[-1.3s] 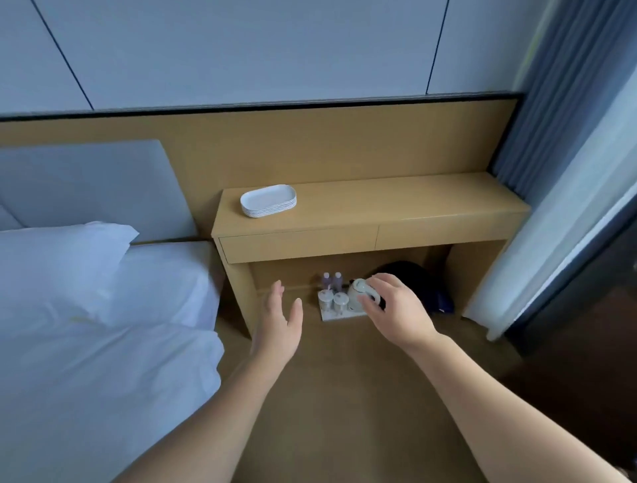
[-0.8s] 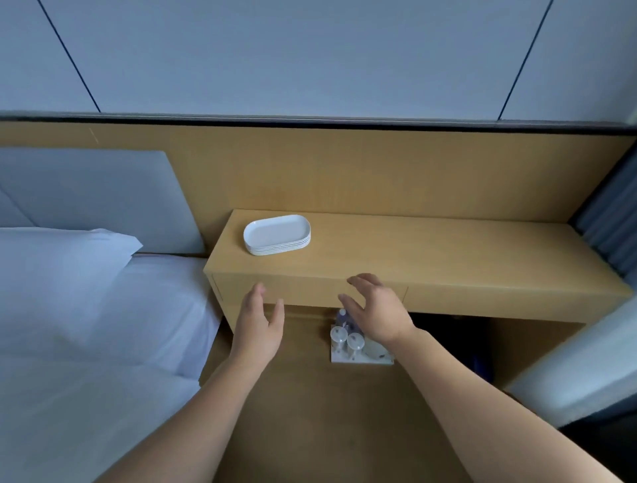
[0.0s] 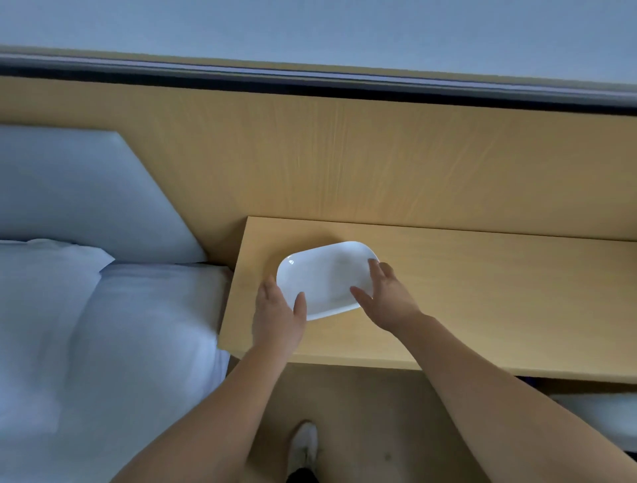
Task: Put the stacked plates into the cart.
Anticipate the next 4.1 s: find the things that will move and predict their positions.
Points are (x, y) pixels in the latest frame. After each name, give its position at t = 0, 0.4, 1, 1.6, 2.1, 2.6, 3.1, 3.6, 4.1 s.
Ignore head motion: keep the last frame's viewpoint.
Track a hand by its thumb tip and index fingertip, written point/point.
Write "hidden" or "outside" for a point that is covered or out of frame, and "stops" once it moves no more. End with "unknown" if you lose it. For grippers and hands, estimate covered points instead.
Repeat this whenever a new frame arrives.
stack of white oblong plates: (326, 280) (326, 279) (438, 313) outside hidden hidden hidden hidden hidden
left hand: (298, 289)/(265, 273) (306, 281)/(273, 262) (421, 309)/(385, 258) outside unknown
right hand: (354, 285)/(371, 259) (342, 277)/(369, 254) (450, 323)/(518, 319) unknown

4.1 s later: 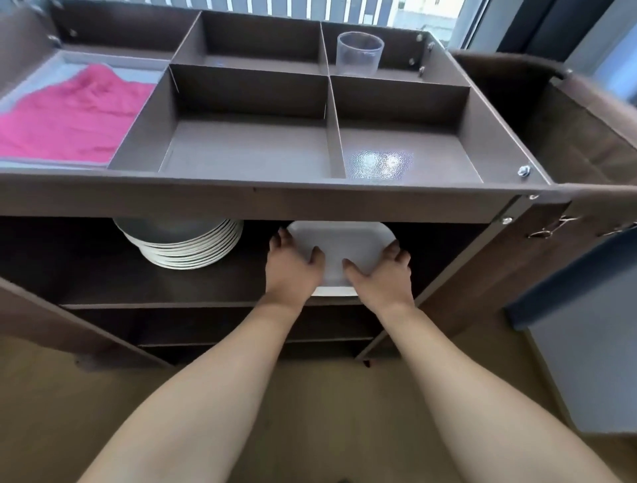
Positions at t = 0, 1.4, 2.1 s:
stack of white oblong plates: (340, 255) (323, 248) (321, 226)
stack of white oblong plates: hidden (323, 257) (320, 241)
left hand: (315, 248)/(281, 225) (307, 265)/(297, 241) (290, 258)/(299, 234)
right hand: (344, 259)/(393, 239) (330, 268)/(352, 241) (337, 258)/(332, 235)

